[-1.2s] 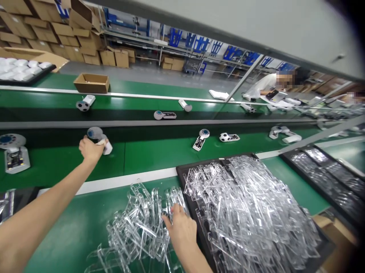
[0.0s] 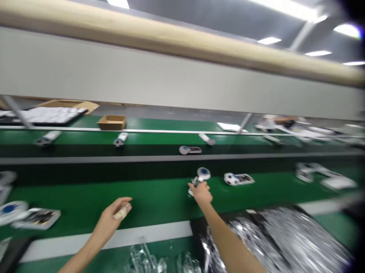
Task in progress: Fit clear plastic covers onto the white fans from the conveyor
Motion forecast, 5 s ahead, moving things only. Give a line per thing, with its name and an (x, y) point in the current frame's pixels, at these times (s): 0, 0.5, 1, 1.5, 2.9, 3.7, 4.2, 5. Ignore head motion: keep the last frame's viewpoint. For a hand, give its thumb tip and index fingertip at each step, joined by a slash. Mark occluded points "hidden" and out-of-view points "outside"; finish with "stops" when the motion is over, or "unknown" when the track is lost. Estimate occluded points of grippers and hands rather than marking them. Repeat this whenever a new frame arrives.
white handheld fan: (199, 180) (138, 202) (53, 270) outside (120, 212) (79, 183) stops
white fan with soccer-ball pattern: (238, 179) (238, 179) (238, 179) (238, 179) (238, 179) (175, 179) (64, 263) (73, 252)
clear plastic cover: hidden (159, 208) (120, 251) (128, 268) (142, 220) hidden hidden hidden
clear plastic cover: hidden hidden hidden hidden hidden hidden (155, 226) (143, 230)
left hand: (131, 205)/(131, 201) (115, 187)/(126, 189) (96, 210)/(118, 202) (122, 237)/(134, 215) (135, 203)/(134, 200) (183, 180)/(168, 170) (135, 189)/(133, 185) (131, 222)/(135, 213)
right hand: (193, 183)/(201, 183) (158, 212)/(157, 195) (117, 257)/(129, 216) (125, 272)/(132, 228) (163, 226)/(160, 238) unknown

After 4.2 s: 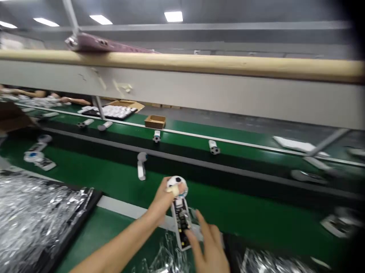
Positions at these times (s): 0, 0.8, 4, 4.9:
white fan with soccer-ball pattern: (180, 209) (169, 206) (120, 165) (120, 165)
white handheld fan: (339, 223) (339, 223) (230, 196) (174, 220)
clear plastic cover: (193, 226) (184, 224) (118, 170) (118, 170)
clear plastic cover: hidden hidden (231, 205) (175, 237)
left hand: (187, 184)/(180, 181) (185, 209)/(183, 204) (180, 190)/(177, 194) (177, 208)/(181, 201)
right hand: (195, 231)/(198, 214) (187, 225)/(187, 205) (230, 203)/(227, 205) (175, 260)/(194, 226)

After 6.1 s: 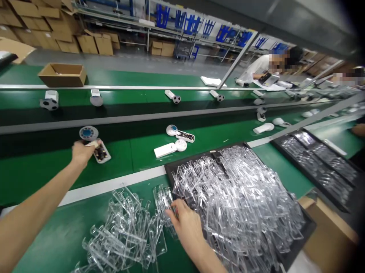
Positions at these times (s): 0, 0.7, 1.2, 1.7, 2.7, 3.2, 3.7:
white handheld fan: (94, 144) (63, 148) stops
white handheld fan: (170, 148) (159, 151) (157, 175) (138, 188) (123, 186) (44, 146) (44, 146)
white handheld fan: (180, 133) (180, 133) (180, 133) (180, 133) (180, 133) (180, 133) (103, 139)
clear plastic cover: (101, 152) (67, 155) stops
clear plastic cover: (170, 209) (173, 204) (165, 183) (148, 195) (151, 184) hidden hidden
left hand: (103, 138)/(93, 141) (174, 154)/(173, 142) (149, 150)/(156, 146) (134, 164)/(146, 154) (147, 177)/(143, 167) (103, 135)/(86, 132) (117, 132)/(103, 125)
right hand: (169, 205)/(172, 207) (179, 205)/(173, 201) (164, 189)/(167, 170) (147, 196)/(155, 171) (168, 165)/(157, 179) (171, 214)/(169, 205) (176, 207)/(171, 202)

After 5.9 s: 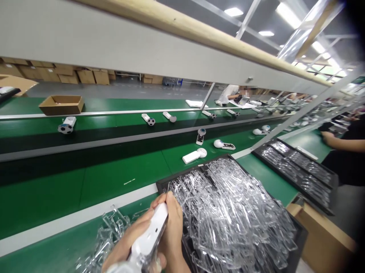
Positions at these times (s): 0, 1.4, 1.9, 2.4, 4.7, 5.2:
white handheld fan: (145, 241) (93, 154) (93, 156) (93, 156) (93, 156) hidden
white handheld fan: (194, 155) (194, 155) (172, 160) (160, 162) (96, 159) (80, 166)
white handheld fan: (201, 136) (201, 136) (201, 136) (201, 136) (201, 136) (179, 143)
clear plastic cover: (160, 226) (98, 160) (97, 161) (97, 161) (97, 161) hidden
clear plastic cover: hidden hidden hidden (172, 191) (97, 170) (80, 172)
right hand: (169, 190)/(159, 204) (148, 225)/(140, 209) unknown

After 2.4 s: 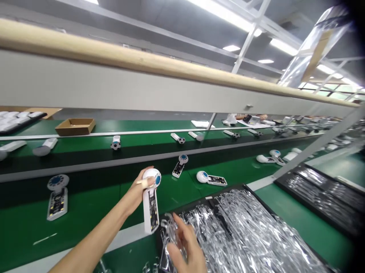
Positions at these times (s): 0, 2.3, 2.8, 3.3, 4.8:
white handheld fan: (151, 197) (91, 182) (74, 189) stops
white handheld fan: (180, 165) (180, 165) (159, 177) (105, 208) outside
clear plastic cover: (171, 234) (91, 195) (72, 197) stops
left hand: (155, 179)/(154, 167) (111, 170)/(99, 163) unknown

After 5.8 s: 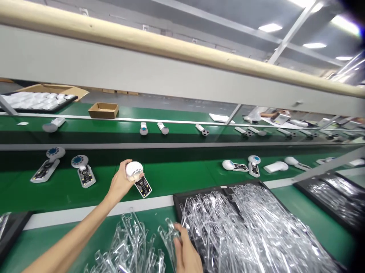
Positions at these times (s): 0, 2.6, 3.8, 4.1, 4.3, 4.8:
white handheld fan: (138, 178) (128, 165) (92, 170) stops
white handheld fan: (234, 165) (234, 165) (192, 166) (177, 175) (160, 192) (149, 202)
clear plastic cover: (171, 237) (131, 173) (90, 176) stops
clear plastic cover: hidden hidden hidden hidden (160, 203) (157, 213)
left hand: (142, 172)/(133, 163) (125, 166)/(121, 159) (184, 167)/(177, 163) (174, 167)/(165, 160) (161, 174)/(154, 174) (155, 193)/(155, 186)

